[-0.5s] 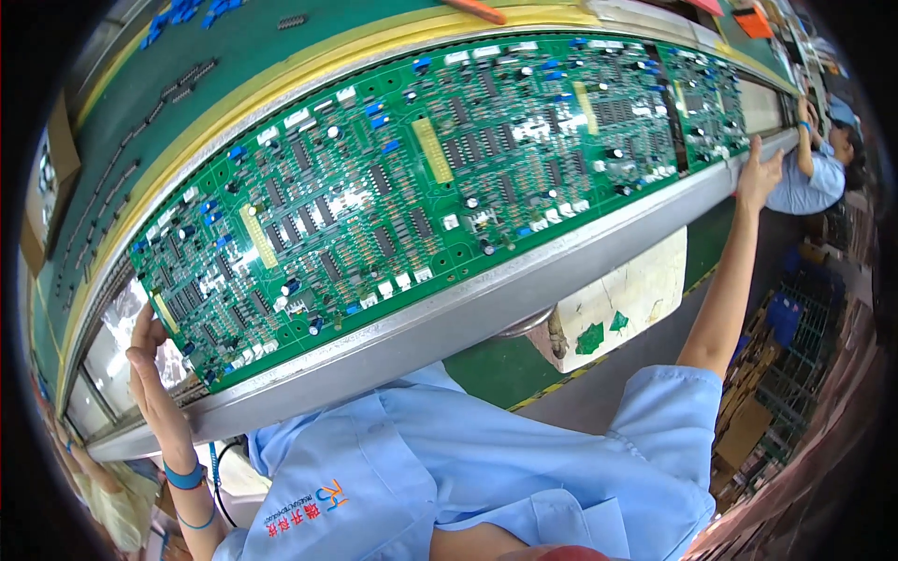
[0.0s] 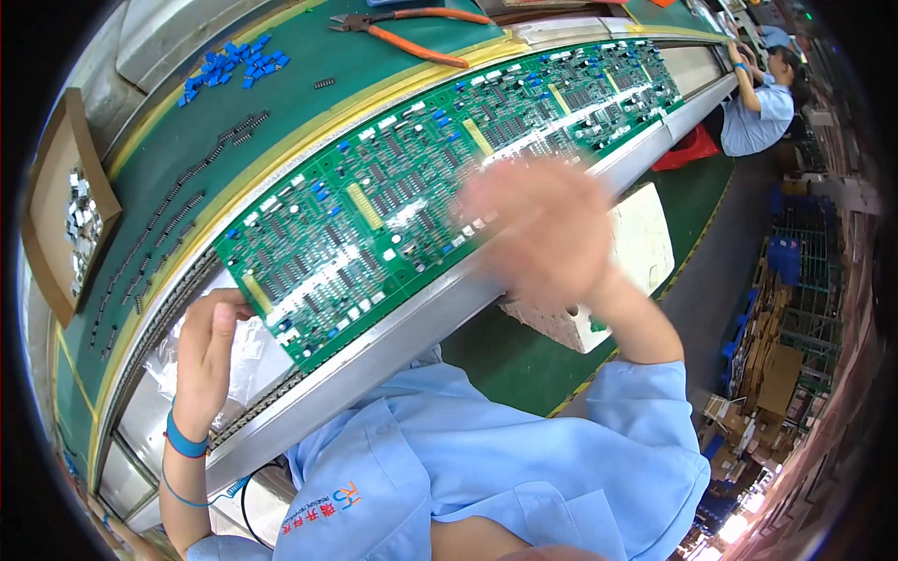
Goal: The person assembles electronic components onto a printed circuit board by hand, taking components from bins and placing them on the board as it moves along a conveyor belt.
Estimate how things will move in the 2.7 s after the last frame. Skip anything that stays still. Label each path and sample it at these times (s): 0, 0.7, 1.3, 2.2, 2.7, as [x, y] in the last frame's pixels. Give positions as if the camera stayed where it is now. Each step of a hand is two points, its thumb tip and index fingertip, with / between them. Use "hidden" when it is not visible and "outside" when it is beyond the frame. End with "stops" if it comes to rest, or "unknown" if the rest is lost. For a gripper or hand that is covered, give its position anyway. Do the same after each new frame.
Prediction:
green circuit board panel: [330, 245] [358, 230] [359, 231] [362, 217] [362, 217]
left hand: [227, 301]/[243, 304] [213, 318]/[234, 308] [211, 328]/[235, 325] [183, 324]/[208, 329] [187, 323]/[210, 329]
right hand: [490, 244]/[463, 219] [339, 381]/[302, 350] [332, 380]/[302, 351] [297, 398]/[276, 370] [301, 395]/[281, 367]

